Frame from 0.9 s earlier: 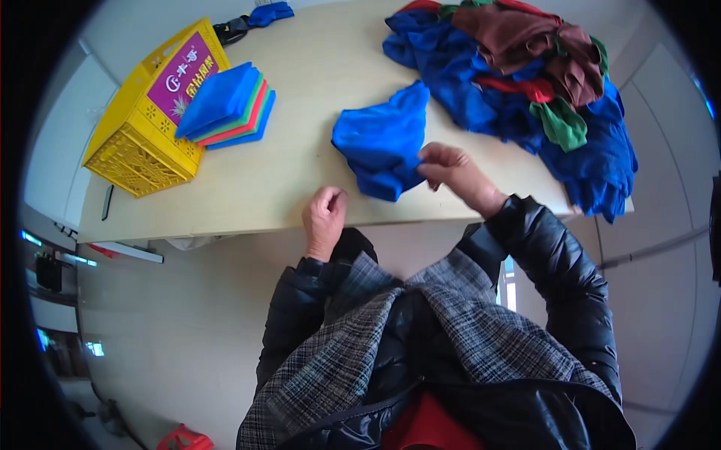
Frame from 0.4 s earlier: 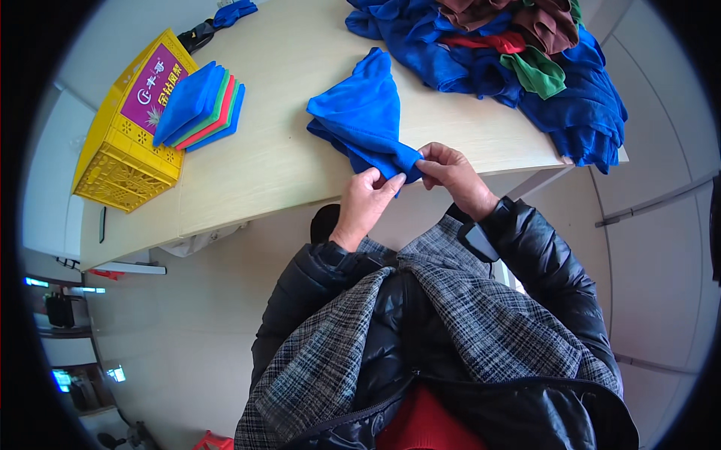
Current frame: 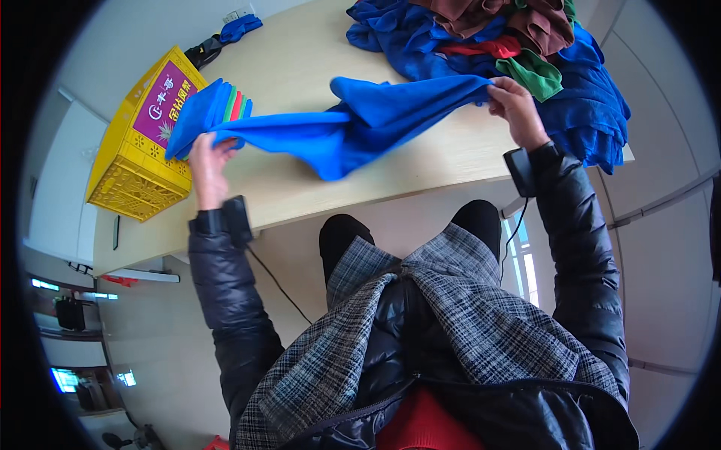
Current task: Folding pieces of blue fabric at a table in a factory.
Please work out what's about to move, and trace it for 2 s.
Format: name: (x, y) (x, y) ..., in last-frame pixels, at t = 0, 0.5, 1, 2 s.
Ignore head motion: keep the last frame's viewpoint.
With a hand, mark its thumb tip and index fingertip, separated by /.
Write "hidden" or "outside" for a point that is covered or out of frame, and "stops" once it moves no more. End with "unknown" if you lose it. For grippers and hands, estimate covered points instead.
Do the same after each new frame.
blue fabric piece: (355, 126) (326, 112) (329, 123) (341, 171)
left hand: (212, 132)/(220, 131) (155, 128)/(163, 125) (155, 204)/(160, 196) (315, 149)/(311, 140)
right hand: (487, 85)/(484, 85) (507, 54)/(506, 55) (529, 100)/(523, 96) (370, 156)/(362, 147)

